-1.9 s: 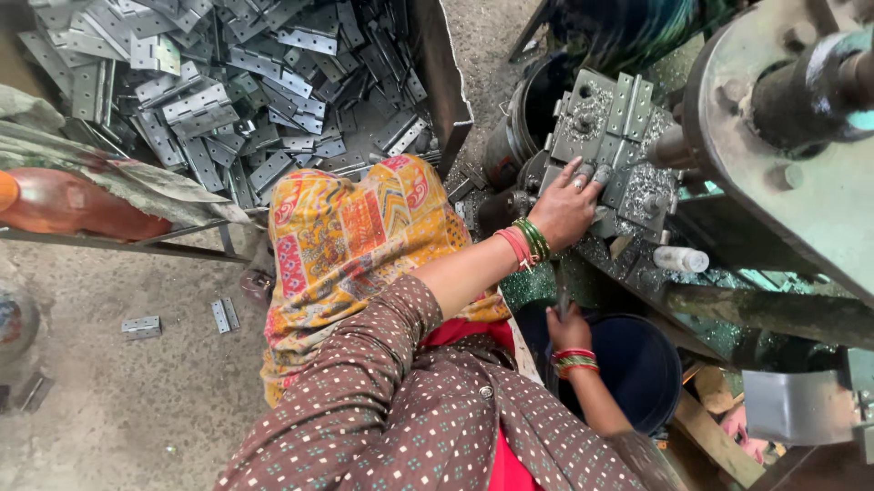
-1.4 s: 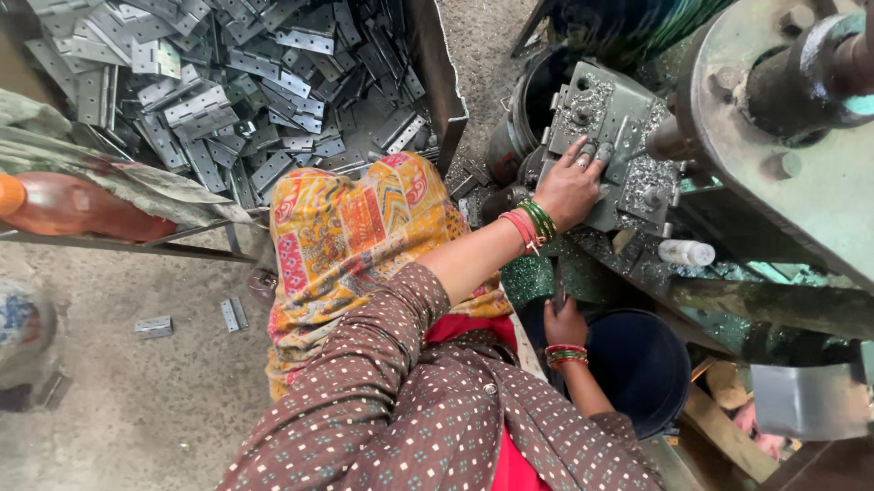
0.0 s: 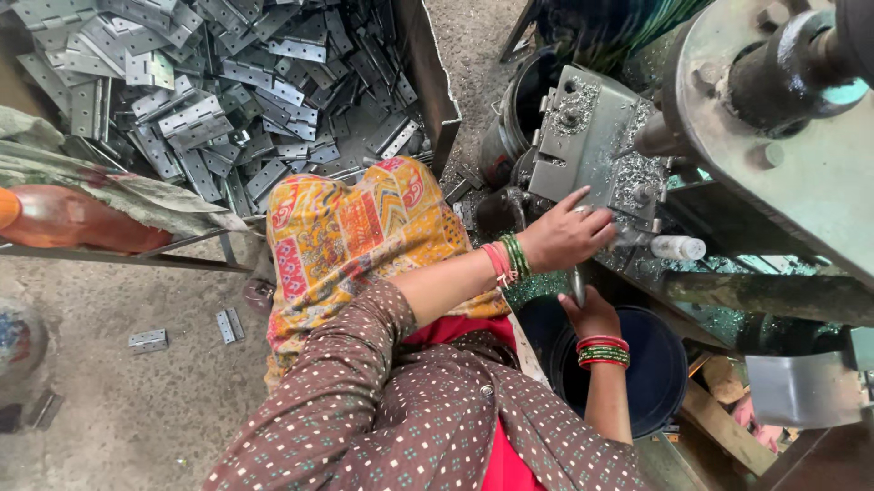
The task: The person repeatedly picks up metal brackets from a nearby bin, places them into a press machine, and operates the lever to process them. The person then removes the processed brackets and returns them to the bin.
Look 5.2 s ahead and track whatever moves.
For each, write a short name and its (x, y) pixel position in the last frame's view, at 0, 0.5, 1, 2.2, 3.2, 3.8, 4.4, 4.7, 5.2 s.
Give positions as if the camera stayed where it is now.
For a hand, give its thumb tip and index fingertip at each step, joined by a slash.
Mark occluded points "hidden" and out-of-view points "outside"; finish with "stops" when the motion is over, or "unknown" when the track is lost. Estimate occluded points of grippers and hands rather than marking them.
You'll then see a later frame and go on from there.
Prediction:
metal press lever: (576, 282) (575, 277) (571, 280) (556, 280) (563, 286) (569, 278) (595, 263) (557, 278) (592, 268)
steel hinge bracket: (610, 229) (575, 174) (588, 175) (606, 159) (598, 150) (604, 130) (618, 109) (611, 118) (632, 129)
left hand: (601, 238)/(606, 228) (572, 194)/(565, 154) (578, 197)/(577, 174) (583, 197)/(584, 174) (587, 195)/(576, 173) (581, 187)/(577, 179) (605, 162)/(598, 165) (600, 174)/(594, 175) (607, 172)/(599, 171)
right hand: (563, 294)/(577, 298) (560, 292)/(577, 296) (558, 294)/(574, 297) (546, 297)/(559, 297) (552, 301)/(568, 305) (557, 302)/(578, 305) (571, 278)/(596, 278) (544, 281)/(562, 285) (580, 288)/(596, 292)

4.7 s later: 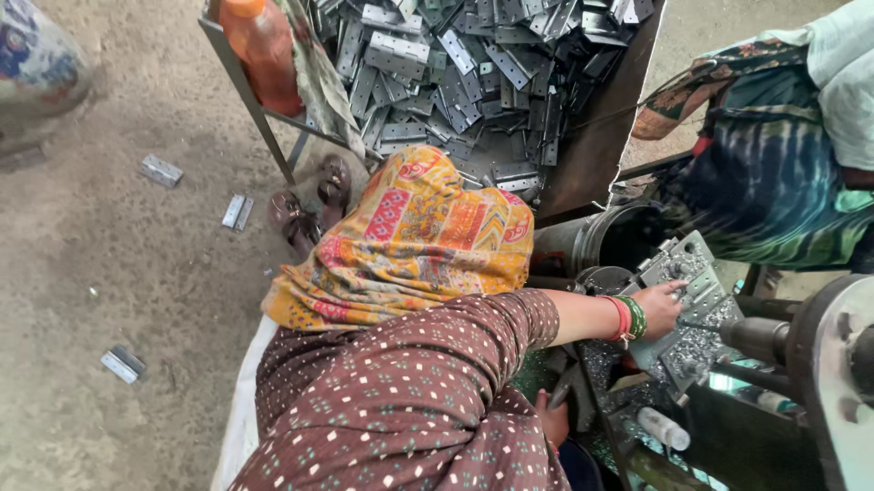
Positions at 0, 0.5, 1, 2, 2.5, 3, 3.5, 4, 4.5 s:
metal press lever: (561, 387) (593, 400) (585, 400) (610, 397) (603, 393) (596, 388) (588, 391) (599, 393) (601, 404)
steel hinge bracket: (698, 295) (703, 315) (717, 299) (688, 296) stops
steel hinge bracket: (397, 55) (397, 55) (397, 55) (397, 55) (402, 77) (407, 91) (380, 101) (668, 273) (666, 332)
left hand: (656, 330)/(647, 327) (662, 332)/(654, 326) (682, 332)/(677, 322) (451, 127)/(444, 108) (416, 93)/(414, 72) (420, 97)/(417, 77) (374, 94)/(377, 84) (646, 290)/(666, 267) (635, 366)/(647, 331)
right hand: (550, 382)/(559, 396) (575, 409)/(582, 422) (566, 404)/(573, 419) (604, 401)/(614, 401) unknown

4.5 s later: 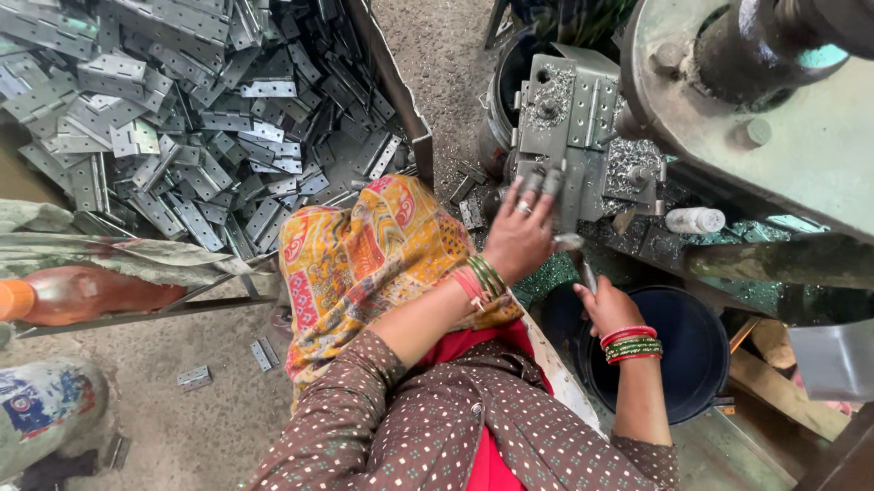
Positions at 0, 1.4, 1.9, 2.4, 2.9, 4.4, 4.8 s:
metal press lever: (584, 273) (574, 268) (570, 269) (581, 264) (562, 270) (581, 280) (581, 280)
steel hinge bracket: (591, 112) (602, 72) (601, 76) (592, 63) hidden hidden hidden
steel hinge bracket: (557, 191) (592, 139) (593, 140) (585, 129) (586, 118) (559, 161) (556, 174)
left hand: (564, 236)/(551, 196) (572, 185)/(572, 161) (574, 181)/(574, 156) (568, 178)/(565, 157) (571, 177)/(569, 157) (569, 202)/(582, 180) (561, 206)/(535, 161)
right hand: (577, 284)/(592, 295) (560, 286)/(578, 287) (562, 285)/(576, 287) (570, 286)/(592, 289) (559, 287)/(576, 283) (610, 270)/(620, 266) (608, 268)/(615, 266)

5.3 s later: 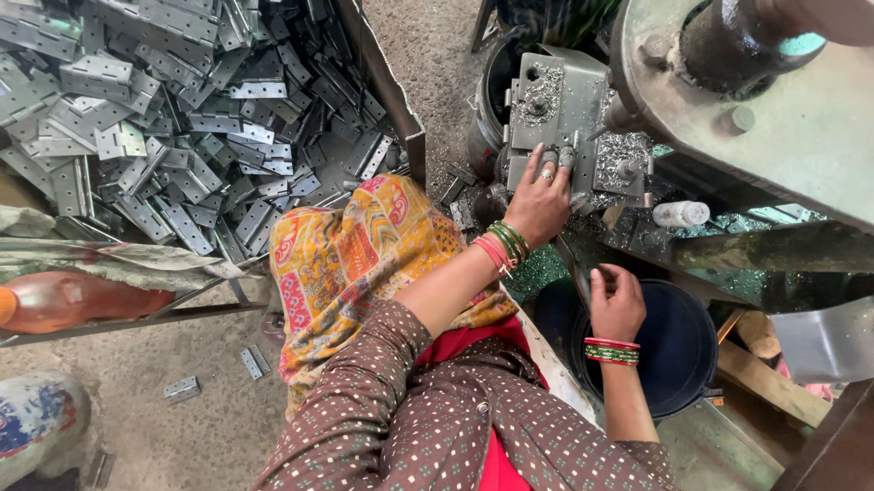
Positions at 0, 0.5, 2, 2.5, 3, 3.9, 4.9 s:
metal press lever: (578, 277) (557, 264) (570, 264) (554, 272) (553, 265) (579, 263) (571, 259)
steel hinge bracket: (569, 161) (572, 155) (579, 117) (576, 106) (578, 98) (565, 107) (565, 107)
steel hinge bracket: hidden hidden hidden hidden hidden (182, 179) (449, 150)
left hand: (560, 194)/(557, 173) (561, 193)/(557, 171) (558, 173)/(554, 162) (561, 165)/(557, 159) (565, 161)/(561, 145) (218, 200)/(200, 182) (437, 181)/(439, 163)
right hand: (594, 270)/(603, 268) (549, 283)/(570, 274) (561, 282)/(581, 286) (550, 284)/(563, 278) (555, 278)/(569, 276) (570, 282)/(590, 274) (564, 280)/(587, 277)

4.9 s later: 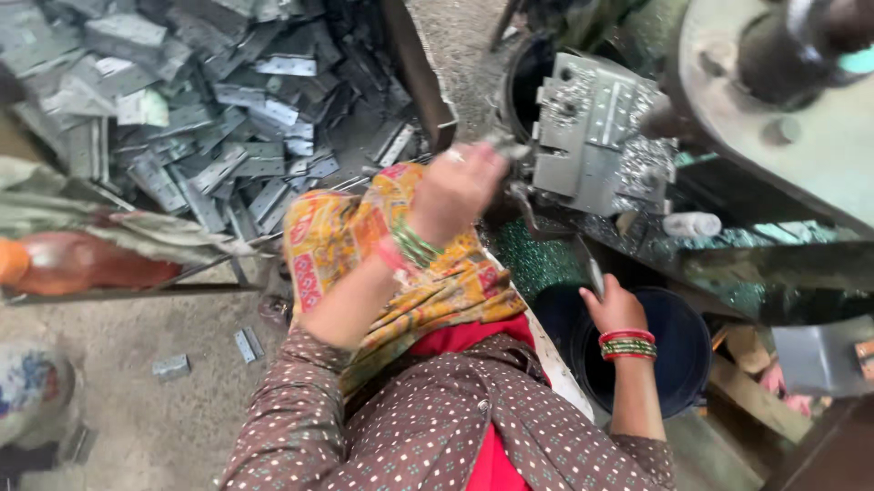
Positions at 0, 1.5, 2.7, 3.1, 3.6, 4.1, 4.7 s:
metal press lever: (593, 270) (584, 283) (589, 277) (565, 277) (598, 283) stops
steel hinge bracket: (610, 112) (624, 98) hidden hidden hidden hidden hidden
steel hinge bracket: (503, 150) (607, 156) (613, 128) (611, 118) (601, 217) (591, 195) (583, 165)
left hand: (486, 179)/(490, 162) (591, 187)/(593, 163) (586, 181)/(582, 170) (582, 173)/(578, 164) (586, 241)/(593, 219) (583, 202)/(578, 192) (573, 184)/(572, 171)
right hand: (583, 290)/(604, 289) (571, 304)/(589, 310) (575, 297)/(589, 298) (550, 296)/(564, 294) (615, 278)/(629, 274) (613, 280)/(625, 275) (612, 281)/(619, 279)

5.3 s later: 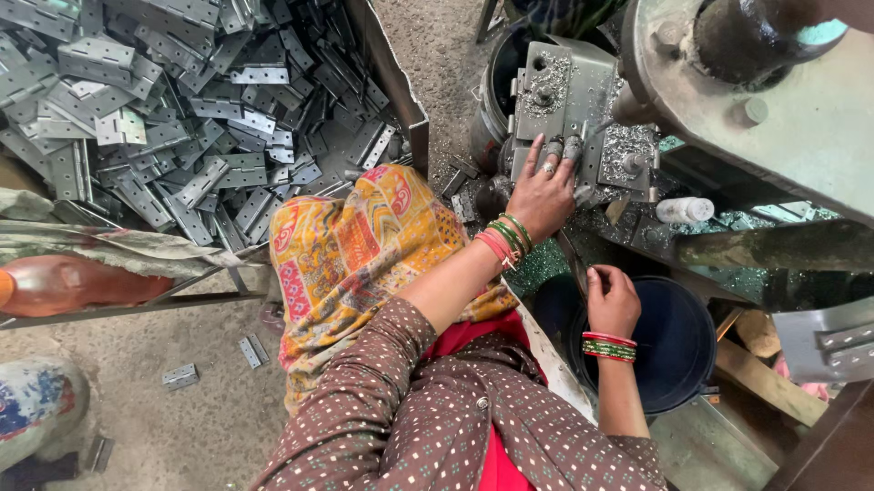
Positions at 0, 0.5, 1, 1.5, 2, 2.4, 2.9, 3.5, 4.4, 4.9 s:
metal press lever: (576, 270) (564, 267) (577, 265) (555, 267) (554, 264) (577, 262) (556, 263) (542, 256) (547, 237) (549, 242)
steel hinge bracket: (578, 157) (575, 155) (580, 150) (581, 139) (583, 118) (590, 106) (598, 97) (560, 88) stops
steel hinge bracket: hidden hidden hidden hidden hidden hidden hidden hidden (280, 66) (339, 163)
left hand: (571, 192)/(568, 164) (563, 191)/(563, 172) (558, 192)/(563, 167) (558, 185)/(559, 169) (560, 167)/(560, 153) (565, 169)/(561, 161) (581, 156)/(576, 153) (376, 180)/(380, 157) (309, 76)/(304, 64) (336, 166)/(321, 141)
right hand: (593, 270)/(599, 271) (562, 279)/(576, 287) (567, 281)/(587, 281) (549, 283)/(567, 274) (551, 280)/(566, 283) (567, 284)/(586, 284) (552, 269)/(569, 264) (550, 267)/(569, 270) (551, 255)/(568, 251) (549, 254)/(576, 251)

